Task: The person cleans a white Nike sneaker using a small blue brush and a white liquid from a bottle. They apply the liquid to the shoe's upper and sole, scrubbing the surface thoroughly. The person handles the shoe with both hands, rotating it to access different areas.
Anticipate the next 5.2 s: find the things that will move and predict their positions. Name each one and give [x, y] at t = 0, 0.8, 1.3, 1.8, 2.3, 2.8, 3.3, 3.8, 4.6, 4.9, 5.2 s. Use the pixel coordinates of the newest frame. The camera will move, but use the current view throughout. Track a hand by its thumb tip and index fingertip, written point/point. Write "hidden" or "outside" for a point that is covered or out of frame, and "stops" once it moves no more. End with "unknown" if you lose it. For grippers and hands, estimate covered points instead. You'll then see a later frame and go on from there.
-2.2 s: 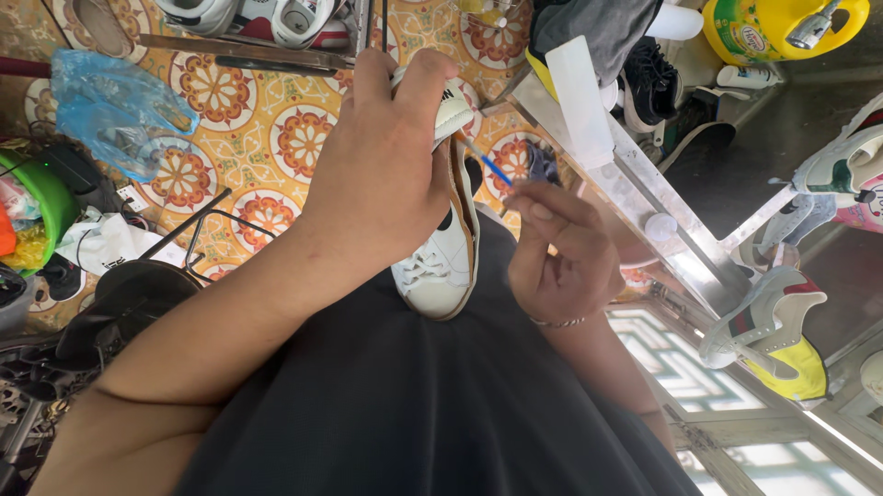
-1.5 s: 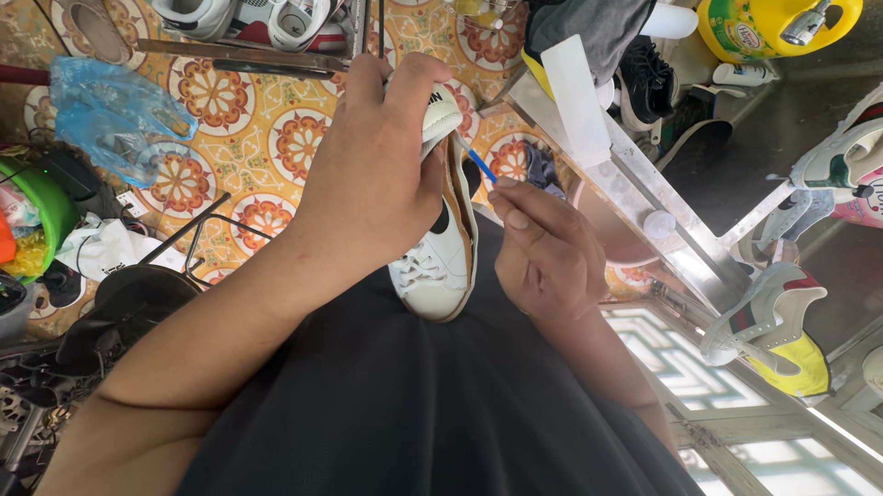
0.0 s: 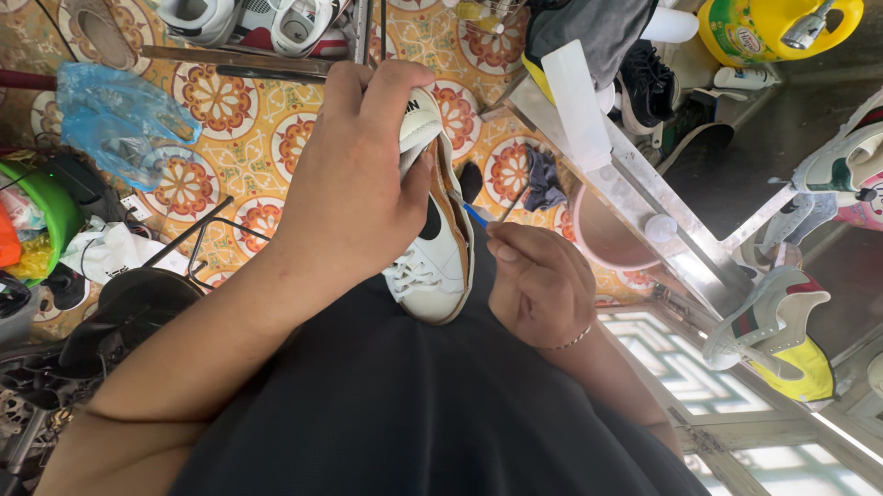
white Nike sneaker with black swoosh: [435, 214] [436, 214] [437, 203] [461, 196] [491, 203] [500, 203] [515, 204] [503, 198] [498, 193] stops
small blue brush: [488, 229] [493, 241] [595, 222] [637, 215] [620, 208] [623, 216] [640, 226] [595, 250] [569, 219] [567, 224] [573, 232]
left hand: [422, 156]/[422, 71] [423, 161]/[422, 72] [434, 165]/[391, 63] [458, 196]/[391, 116] [499, 203]/[457, 169] [518, 212]/[506, 177] [534, 217]/[539, 174] [489, 192]/[541, 121] [481, 192]/[528, 129] stops
right hand: [496, 232]/[512, 246] [493, 251]/[513, 261] [659, 262]/[665, 271] [652, 220]/[653, 226] [627, 199]/[627, 205] [643, 219]/[639, 221] [658, 237]/[646, 237] [624, 254]/[651, 271] [574, 225]/[605, 236] [572, 225]/[597, 237] [580, 229]/[609, 241]

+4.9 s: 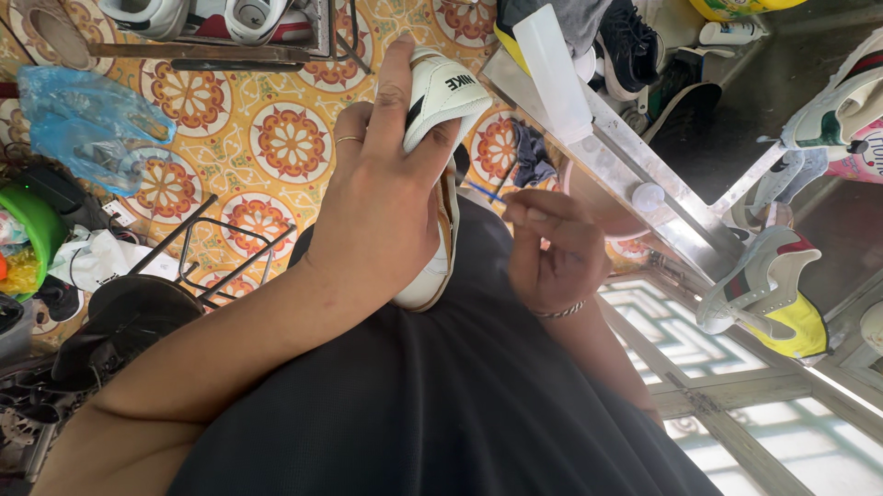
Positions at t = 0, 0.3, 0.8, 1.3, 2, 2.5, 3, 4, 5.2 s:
white Nike sneaker with black swoosh: [435, 179] [435, 177] [437, 178] [433, 180] [446, 184] [448, 161] [459, 162] [473, 170] [436, 167]
small blue brush: [513, 207] [522, 214] [521, 196] [508, 217] [523, 235] [656, 196] [613, 169] [633, 201] [548, 231]
left hand: [424, 178]/[457, 109] [423, 181]/[457, 106] [424, 177]/[461, 103] [418, 179]/[456, 92] [434, 176]/[466, 97] [459, 173]/[442, 142] [469, 173]/[452, 142] [486, 196]/[487, 141] [410, 178]/[454, 85]
right hand: [520, 207]/[544, 218] [531, 210]/[559, 220] [536, 208]/[563, 220] [513, 207]/[540, 222] [541, 227]/[561, 236] [675, 200]/[674, 209] [622, 159]/[621, 171] [655, 206]/[647, 210] [581, 233]/[608, 241]

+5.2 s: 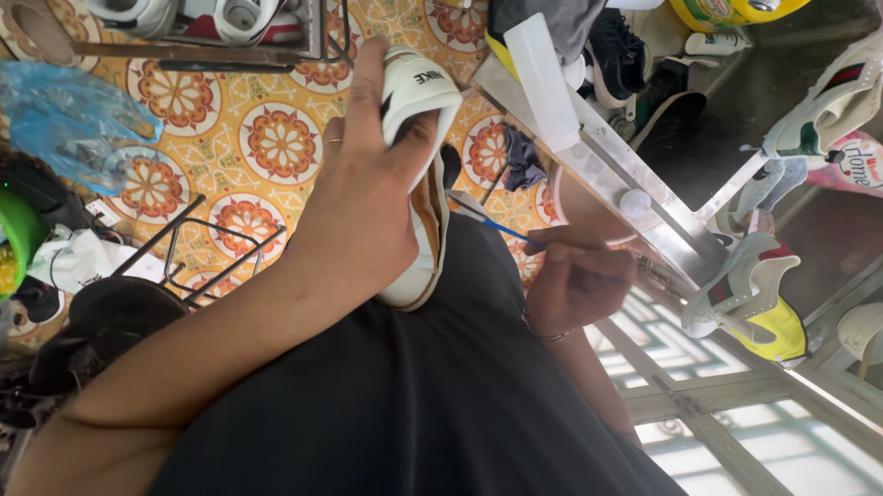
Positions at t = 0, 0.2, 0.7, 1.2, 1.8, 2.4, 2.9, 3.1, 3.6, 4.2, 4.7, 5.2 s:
white Nike sneaker with black swoosh: [418, 179] [412, 172] [410, 169] [415, 166] [419, 166] [419, 168] [415, 173] [413, 172] [414, 175] [409, 155] [436, 152] [435, 152]
small blue brush: [530, 241] [498, 233] [476, 234] [486, 227] [465, 210] [463, 237] [461, 220] [470, 235] [493, 250] [614, 173] [603, 163] [602, 181]
left hand: [393, 190]/[434, 100] [387, 190]/[435, 99] [385, 177]/[425, 106] [393, 181]/[432, 110] [404, 186]/[434, 99] [394, 194]/[436, 96] [401, 190]/[431, 95] [396, 193]/[430, 97] [399, 189]/[432, 105] [417, 180]/[386, 162] [465, 224]/[421, 168] [468, 214]/[427, 167]
right hand: [562, 243]/[588, 251] [510, 236]/[536, 241] [480, 236]/[504, 243] [492, 232]/[517, 238] [470, 230]/[490, 237] [457, 250]/[491, 276] [459, 245]/[488, 265] [468, 241]/[493, 250] [529, 243]/[546, 248] [629, 177]/[631, 186] [621, 163]/[618, 171] [628, 182]/[620, 189]

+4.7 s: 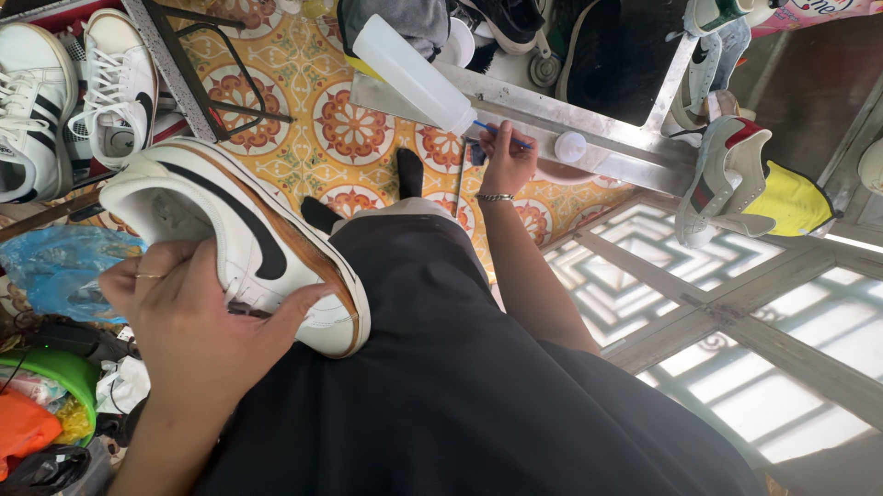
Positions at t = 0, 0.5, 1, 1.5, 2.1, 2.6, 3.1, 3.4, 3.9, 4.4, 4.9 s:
white Nike sneaker with black swoosh: [246, 242] [245, 242] [245, 241] [219, 250] [201, 250] [208, 250] [208, 251] stops
small blue brush: [494, 131] [504, 146] [518, 139] [410, 216] [306, 264] [285, 262] [252, 241] [255, 262] [260, 254] [268, 264] [245, 262]
left hand: [315, 290]/[238, 264] [315, 279]/[246, 258] [310, 280]/[253, 250] [247, 274]/[233, 230] [231, 276]/[209, 222] [236, 279]/[212, 224] [238, 278]/[207, 225] [240, 284]/[209, 225] [227, 283]/[207, 233] [231, 284]/[220, 249] [226, 279]/[205, 225]
right hand: [508, 124]/[512, 131] [527, 137]/[526, 146] [545, 136]/[539, 142] [443, 195]/[464, 190] [327, 265]/[334, 265] [289, 252]/[275, 243] [253, 232]/[239, 222] [250, 255]/[238, 237] [268, 248]/[248, 242] [269, 258]/[254, 247] [251, 254]/[236, 248]

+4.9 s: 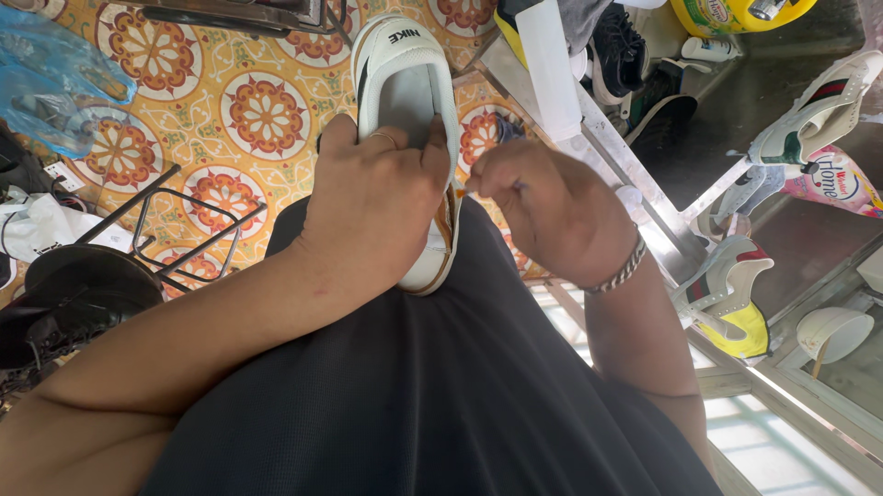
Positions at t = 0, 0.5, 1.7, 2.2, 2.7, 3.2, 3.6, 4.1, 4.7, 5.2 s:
white Nike sneaker with black swoosh: [411, 149] [415, 150] outside outside outside [469, 38] [463, 36] [467, 30] [479, 35] [565, 41]
small blue brush: [483, 189] [492, 191] [574, 156] [590, 139] [651, 210] [597, 175] [599, 177] [604, 207] [622, 202] [646, 183]
left hand: [413, 186]/[434, 129] [420, 187]/[432, 142] [557, 95]/outside [532, 77]/outside [477, 117]/[460, 78] [497, 145]/[489, 81] [494, 146]/[488, 84] [499, 144]/[488, 73] [504, 136]/[494, 79] [509, 112]/outside
right hand: [483, 184]/[496, 174] [487, 187]/[498, 178] [523, 145]/[534, 115] [581, 147]/[577, 111] [679, 226]/[678, 214] [609, 183]/[607, 174] [617, 188]/[610, 179] [627, 222]/[615, 214] [648, 224]/[636, 219] [683, 178]/[692, 175]

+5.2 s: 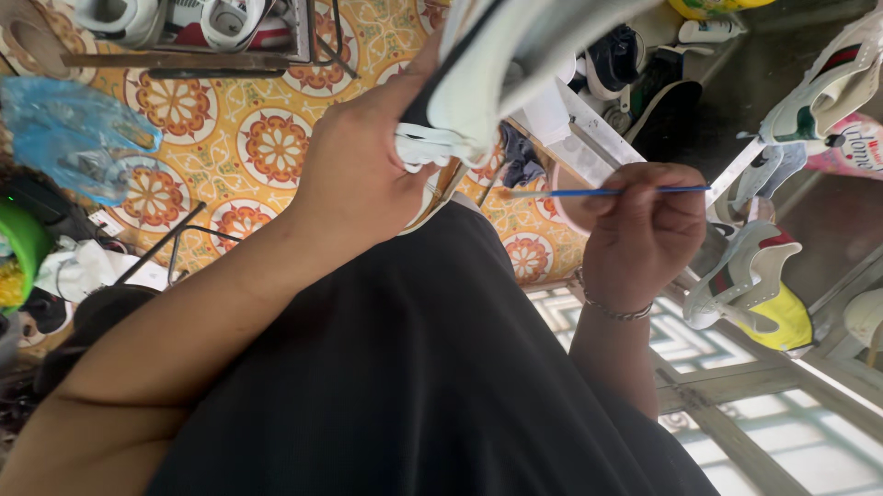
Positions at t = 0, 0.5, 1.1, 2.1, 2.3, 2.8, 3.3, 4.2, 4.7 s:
white Nike sneaker with black swoosh: [476, 83] [489, 83] [485, 69] [507, 81] [503, 78] [501, 73] [478, 70] [439, 83] [424, 95]
small blue brush: [607, 192] [537, 187] [455, 251] [489, 200] [469, 222] [489, 194] [495, 189] [523, 198] [545, 181]
left hand: [444, 152]/[439, 27] [437, 164]/[427, 38] [419, 167]/[405, 10] [406, 172]/[417, 18] [412, 169]/[416, 16] [414, 164]/[414, 17] [430, 152]/[407, 23] [423, 152]/[396, 19] [417, 162]/[410, 64]
right hand: [642, 182]/[652, 177] [539, 181]/[551, 175] [467, 251]/[458, 256] [479, 183]/[491, 198] [472, 203]/[470, 214] [480, 184]/[486, 182] [495, 167]/[494, 170] [529, 177]/[528, 178] [546, 163]/[563, 163]

